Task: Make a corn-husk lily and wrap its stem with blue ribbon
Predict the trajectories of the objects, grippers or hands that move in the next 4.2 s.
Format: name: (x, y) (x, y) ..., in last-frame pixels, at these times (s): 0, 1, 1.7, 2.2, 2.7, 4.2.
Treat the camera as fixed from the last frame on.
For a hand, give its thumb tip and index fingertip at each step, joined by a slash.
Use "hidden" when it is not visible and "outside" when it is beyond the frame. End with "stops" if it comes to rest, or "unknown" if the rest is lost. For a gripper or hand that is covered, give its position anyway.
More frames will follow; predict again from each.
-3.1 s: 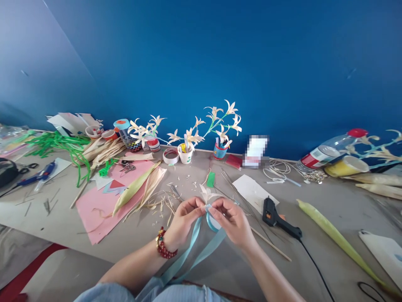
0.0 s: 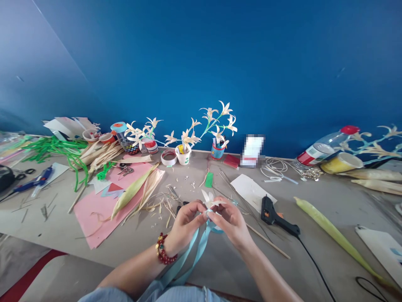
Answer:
white corn-husk lily: (209, 201) (212, 204) (211, 204) (213, 204) (215, 203) (217, 208)
light blue ribbon: (195, 237) (201, 240) (201, 240) (202, 240) (202, 239) (203, 243)
left hand: (208, 213)/(206, 220) (209, 215)/(207, 220) (208, 214)/(206, 220) (209, 215)/(207, 219) (211, 215)/(209, 218) (213, 224)/(209, 226)
right hand: (209, 210)/(211, 214) (210, 213)/(211, 213) (210, 212)/(211, 211) (210, 213)/(212, 212) (211, 211)/(213, 213) (215, 227)/(212, 223)

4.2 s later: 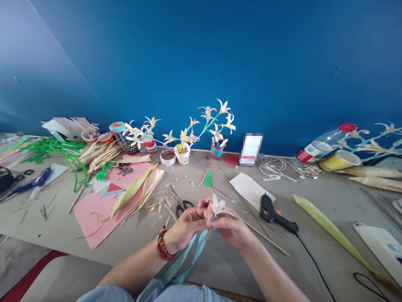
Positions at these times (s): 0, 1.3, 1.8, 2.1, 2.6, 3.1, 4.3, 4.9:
white corn-husk lily: (216, 206) (212, 204) (212, 203) (211, 203) (213, 200) (212, 202) (205, 203) (204, 204)
light blue ribbon: (202, 241) (206, 240) (207, 241) (206, 240) (191, 243) (197, 241) (197, 235) (197, 235)
left hand: (212, 222)/(208, 225) (208, 219)/(207, 221) (208, 219)/(207, 222) (208, 216)/(207, 217) (208, 214)/(208, 216) (210, 217)/(207, 219) (204, 208)/(202, 211) (205, 211)/(204, 208)
right hand: (214, 225)/(211, 221) (213, 215)/(206, 200) (211, 217)/(210, 215) (211, 213)/(210, 212) (211, 211)/(211, 210) (213, 214)/(210, 214) (208, 210)/(206, 212) (208, 211)/(209, 217)

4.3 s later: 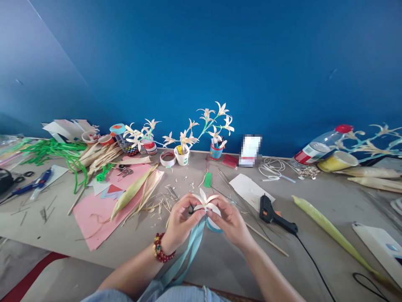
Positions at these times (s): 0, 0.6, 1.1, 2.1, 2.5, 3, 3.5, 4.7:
right hand: (208, 210)/(206, 213) (208, 212)/(209, 217) (209, 211)/(207, 215) (209, 212)/(209, 214) (207, 214)/(209, 217) (209, 213)/(209, 215) (207, 214)/(208, 216) (207, 218)/(210, 220)

